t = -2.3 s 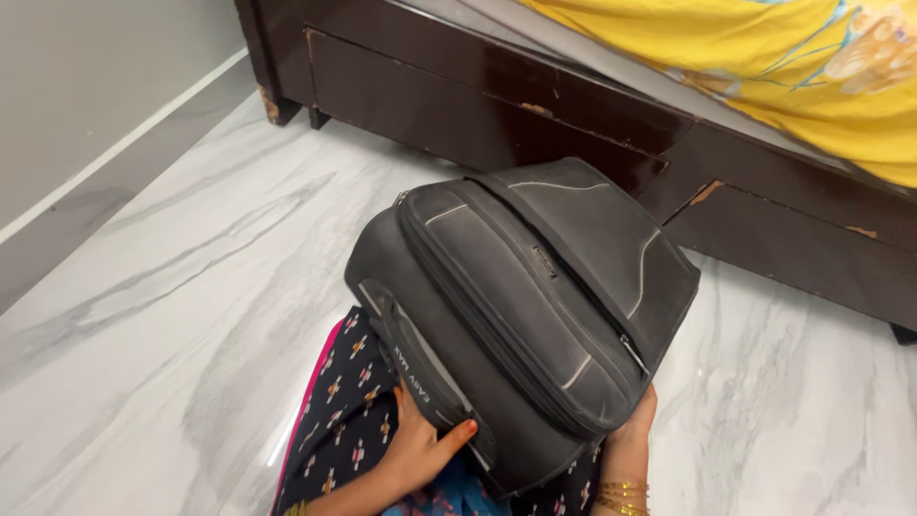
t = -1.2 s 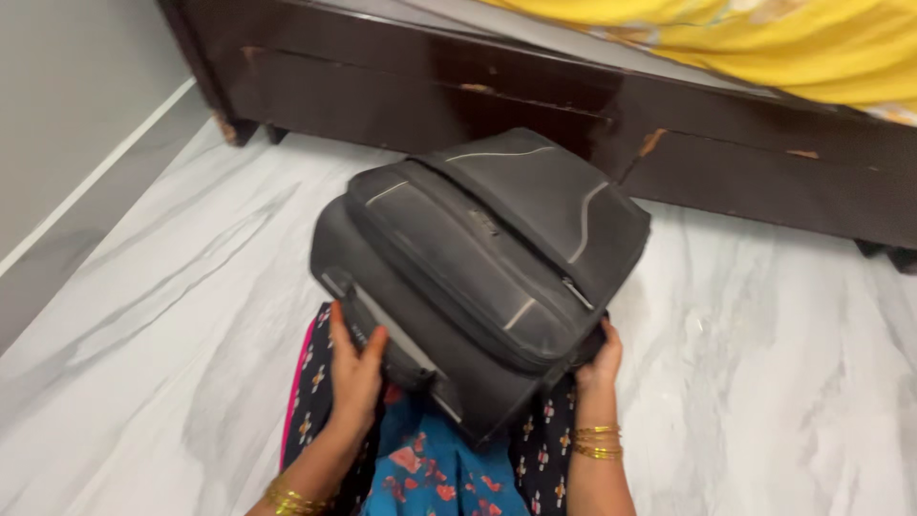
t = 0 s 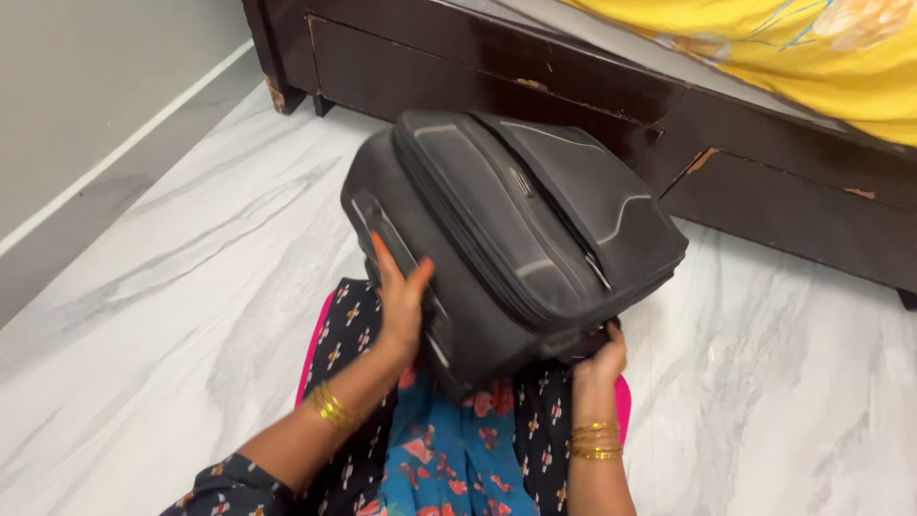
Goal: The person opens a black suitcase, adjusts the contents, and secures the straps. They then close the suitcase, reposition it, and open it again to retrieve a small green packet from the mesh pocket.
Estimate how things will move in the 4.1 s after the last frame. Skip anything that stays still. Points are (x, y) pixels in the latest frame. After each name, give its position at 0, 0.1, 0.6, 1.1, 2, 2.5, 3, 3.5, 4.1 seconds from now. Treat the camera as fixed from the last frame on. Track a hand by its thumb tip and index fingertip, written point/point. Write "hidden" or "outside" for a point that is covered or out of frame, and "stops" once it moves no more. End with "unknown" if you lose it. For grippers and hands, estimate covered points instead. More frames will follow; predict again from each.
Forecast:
black suitcase: (509, 247) (505, 221) (486, 195) (489, 215) (511, 218) (508, 210) (513, 220) (522, 204) (503, 218)
left hand: (425, 267)/(374, 237) (401, 218)/(362, 196) (350, 166)/(331, 147) (364, 191)/(356, 182) (387, 211)/(370, 209) (390, 221)/(368, 206) (383, 216)/(367, 208) (493, 317)/(502, 306) (541, 363)/(521, 358)
right hand: (609, 320)/(604, 311) (591, 311)/(589, 303) (520, 300)/(501, 302) (512, 306)/(497, 314) (522, 303)/(511, 310) (518, 298)/(513, 306) (520, 308)/(527, 307) (554, 288)/(590, 260) (542, 305)/(580, 267)

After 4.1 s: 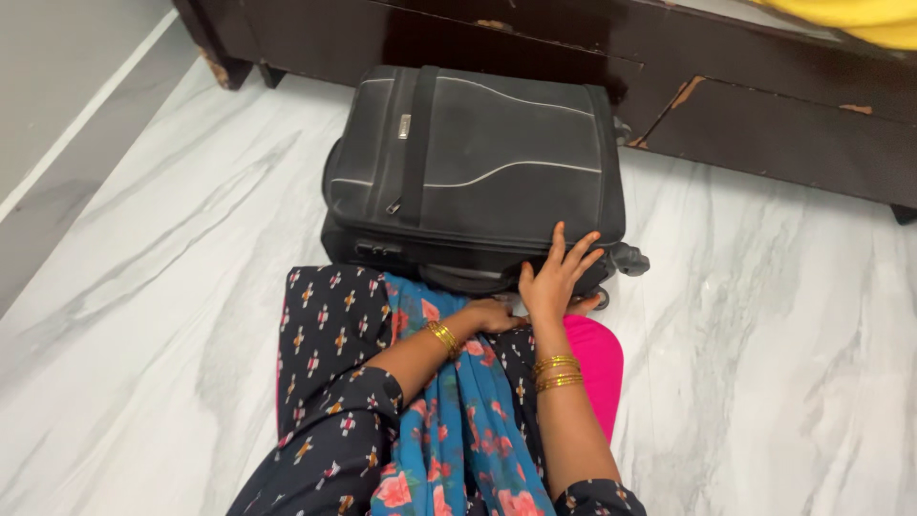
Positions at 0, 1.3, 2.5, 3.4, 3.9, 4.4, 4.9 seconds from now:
left hand: (529, 321)/(509, 318) (340, 174)/(328, 157) (336, 178)/(328, 161) (402, 63)/(398, 63) (390, 63)/(398, 67) (379, 60)/(384, 62) (375, 68)/(380, 66)
right hand: (524, 267)/(561, 224) (595, 182)/(615, 181) (451, 158)/(480, 119) (424, 184)/(431, 147) (401, 198)/(405, 154) (390, 229)/(371, 186) (390, 230)/(373, 187)

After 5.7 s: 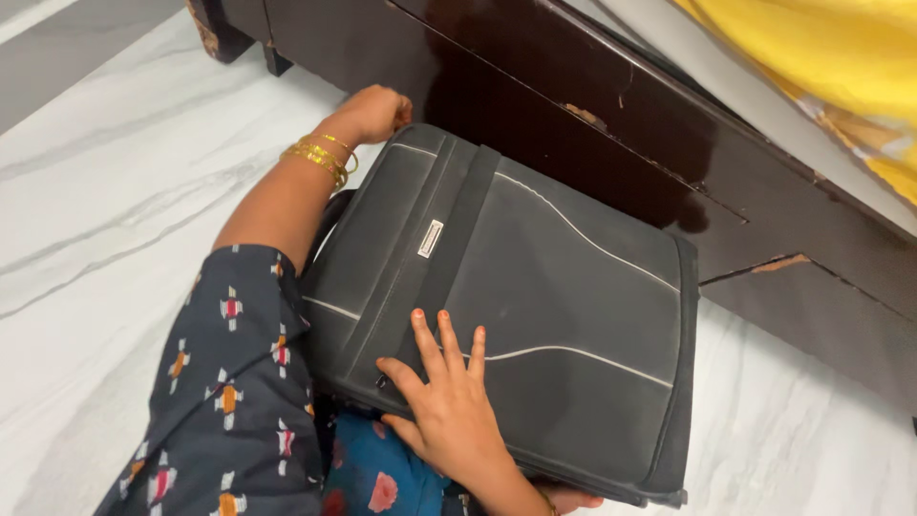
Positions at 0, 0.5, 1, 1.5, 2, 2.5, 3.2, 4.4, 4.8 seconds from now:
left hand: (398, 126)/(406, 122) (413, 128)/(423, 123) (403, 127)/(411, 123) (339, 218)/(341, 215) (299, 286)/(303, 280) (278, 328)/(279, 323) (278, 369)/(282, 358) (409, 457)/(399, 447) (399, 449)/(394, 430)
right hand: (386, 424)/(383, 365) (382, 418)/(396, 373) (380, 417)/(394, 374) (386, 423)/(398, 378) (383, 428)/(395, 380) (385, 424)/(394, 375) (412, 474)/(417, 455) (423, 438)/(427, 414) (423, 438)/(425, 417)

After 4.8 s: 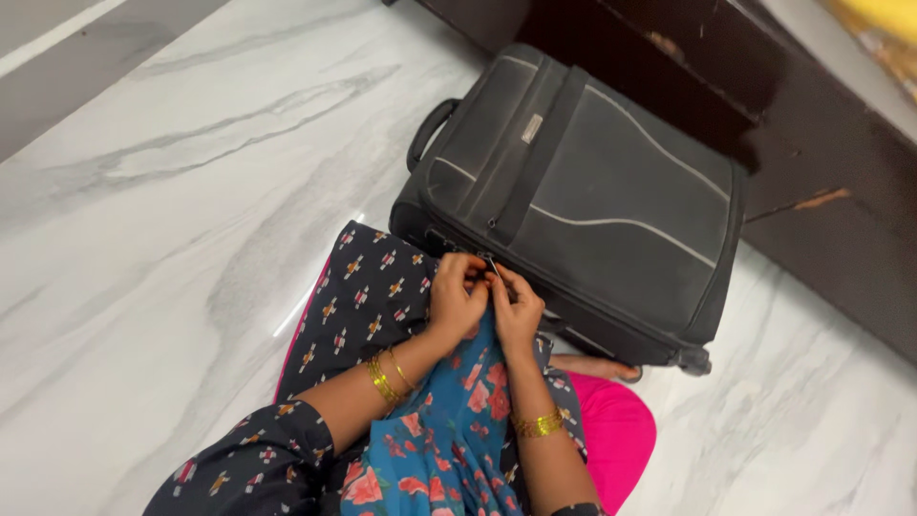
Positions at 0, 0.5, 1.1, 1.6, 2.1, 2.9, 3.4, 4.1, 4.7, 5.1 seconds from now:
left hand: (480, 279)/(478, 265) (467, 256)/(467, 246) (470, 244)/(465, 248) (474, 243)/(468, 248) (511, 279)/(515, 275) (547, 288)/(552, 298) (542, 287)/(548, 299) (536, 289)/(542, 300) stops
right hand: (496, 278)/(498, 265) (489, 267)/(495, 265) (521, 287)/(526, 295) (627, 341)/(630, 346) (652, 348)/(649, 354) (657, 353)/(660, 354) (686, 358)/(691, 360) (708, 345)/(708, 338) (714, 305)/(714, 304) (715, 294)/(712, 286)

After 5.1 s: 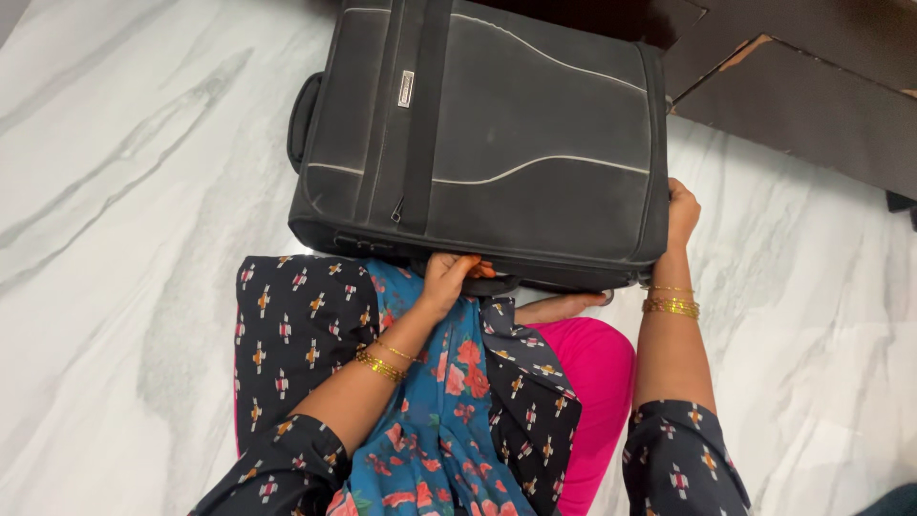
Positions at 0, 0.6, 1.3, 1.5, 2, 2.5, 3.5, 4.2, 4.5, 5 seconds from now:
black suitcase: (484, 143) (487, 157) (490, 161) (490, 163) (488, 169) (492, 172) (493, 167) (482, 152) (482, 152) (488, 165)
left hand: (473, 257)/(486, 263) (523, 269)/(534, 272) (531, 280)/(548, 285) (533, 294)/(549, 295) (534, 308)/(548, 305) (536, 314)/(550, 310) (534, 312)/(548, 307) (538, 291)/(553, 292) (536, 296)/(549, 292) (360, 248)/(349, 229)
right hand: (658, 193)/(655, 186) (662, 183)/(659, 178) (665, 161)/(666, 154) (664, 138)/(666, 132) (670, 104)/(665, 89) (672, 76)/(665, 61) (650, 67)/(648, 65) (662, 190)/(657, 181) (649, 239)/(671, 227) (649, 251)/(683, 242)

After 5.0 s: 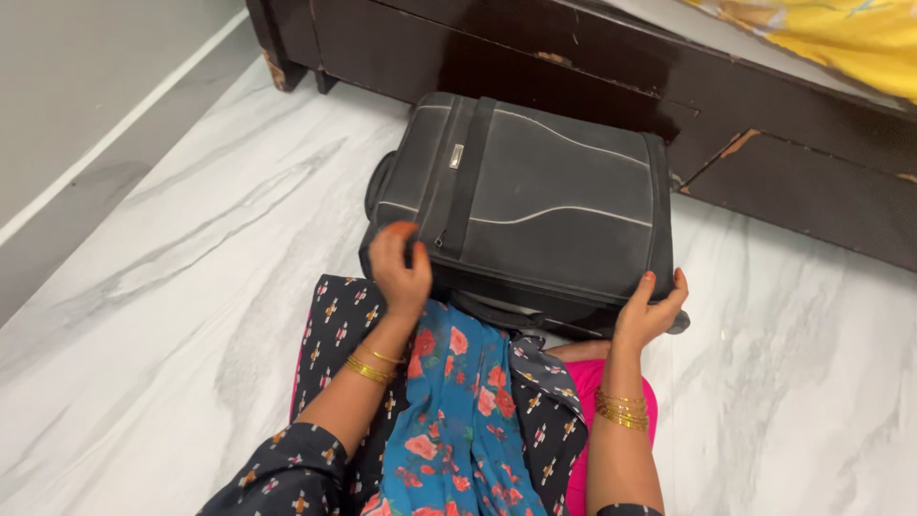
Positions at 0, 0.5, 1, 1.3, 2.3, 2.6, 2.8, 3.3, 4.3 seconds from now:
black suitcase: (523, 215) (531, 209) (528, 213) (530, 211) (526, 223) (517, 195) (518, 188) (528, 186) (544, 193)
left hand: (422, 246)/(417, 230) (419, 240)/(374, 223) (422, 244)/(375, 217) (426, 244)/(375, 216) (427, 137)/(379, 108) (453, 32)/(400, 2) outside outside (616, 13)/outside
right hand: (651, 276)/(681, 271) (665, 278)/(688, 283) (680, 284)/(694, 275) (679, 285)/(697, 271) (652, 220)/(715, 210) (605, 210)/(640, 184) (539, 249)/(542, 229) (503, 302)/(503, 283) (498, 308)/(511, 304)

